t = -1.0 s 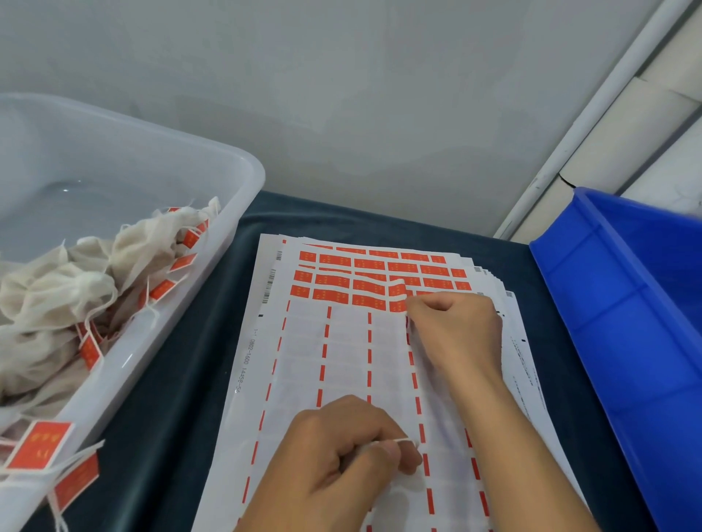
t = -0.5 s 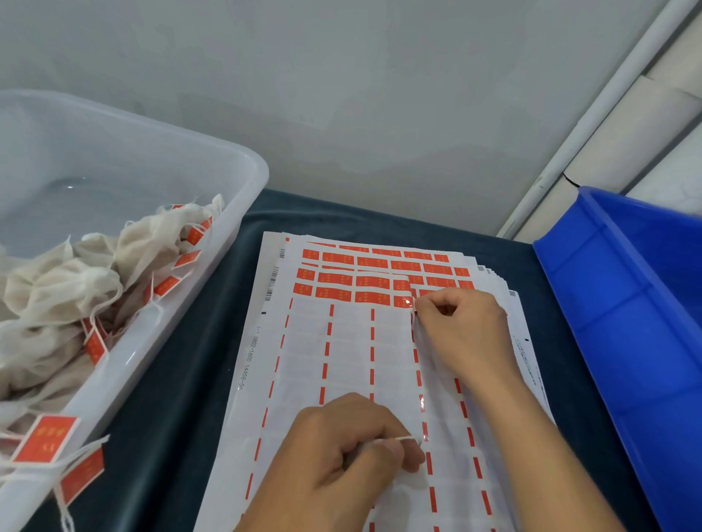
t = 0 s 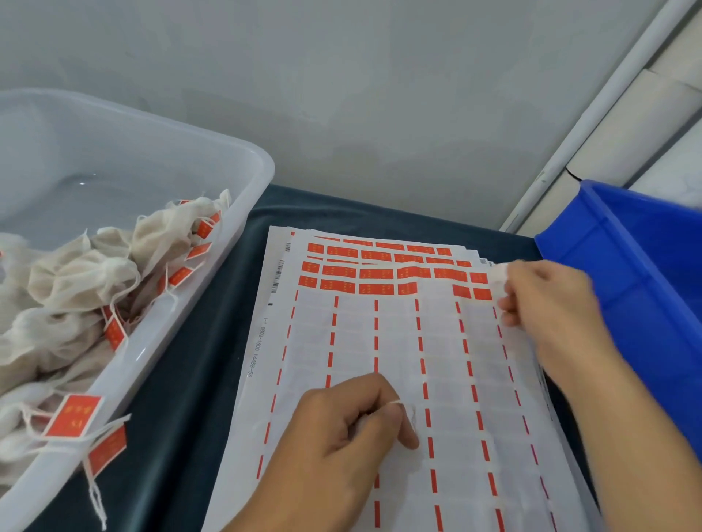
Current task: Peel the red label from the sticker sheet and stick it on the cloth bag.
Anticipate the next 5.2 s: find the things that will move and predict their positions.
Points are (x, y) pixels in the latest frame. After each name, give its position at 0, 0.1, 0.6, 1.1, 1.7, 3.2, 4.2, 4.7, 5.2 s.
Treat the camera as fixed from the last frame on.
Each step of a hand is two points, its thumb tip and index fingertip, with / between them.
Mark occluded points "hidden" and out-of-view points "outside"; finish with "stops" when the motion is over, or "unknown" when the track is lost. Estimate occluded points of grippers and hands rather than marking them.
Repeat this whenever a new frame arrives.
red sticker label: (499, 279) (528, 271) (448, 364) (435, 388) (419, 385) (417, 411) (423, 423) (430, 433) (426, 432)
small white cloth bag with string: (386, 415) (386, 407) (370, 457) (381, 476) hidden hidden (378, 431) (372, 436) (379, 479)
left hand: (393, 404)/(420, 433) (392, 399)/(420, 430) (373, 360)/(403, 407) (392, 374)/(420, 406) (411, 404)/(435, 427) (428, 407)/(420, 436) (424, 422)/(420, 407) (430, 422)/(431, 418) (421, 422)/(427, 418)
right hand: (514, 266)/(499, 280) (537, 273)/(521, 280) (445, 381)/(442, 384) (435, 395)/(432, 378) (423, 396)/(431, 376) (424, 402)/(419, 427) (448, 417)/(436, 422) (436, 405)/(437, 410) (441, 403)/(437, 410)

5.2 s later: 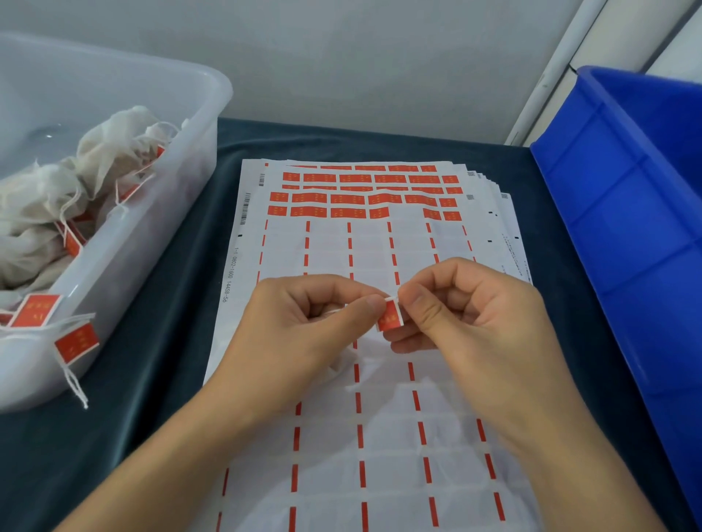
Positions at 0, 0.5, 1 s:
red sticker label: (389, 315) (385, 311) (378, 304)
left hand: (377, 300)/(390, 303) (366, 291)/(375, 316) (366, 282)/(368, 301)
right hand: (406, 290)/(402, 297) (390, 309)/(383, 283) (385, 294)/(375, 293)

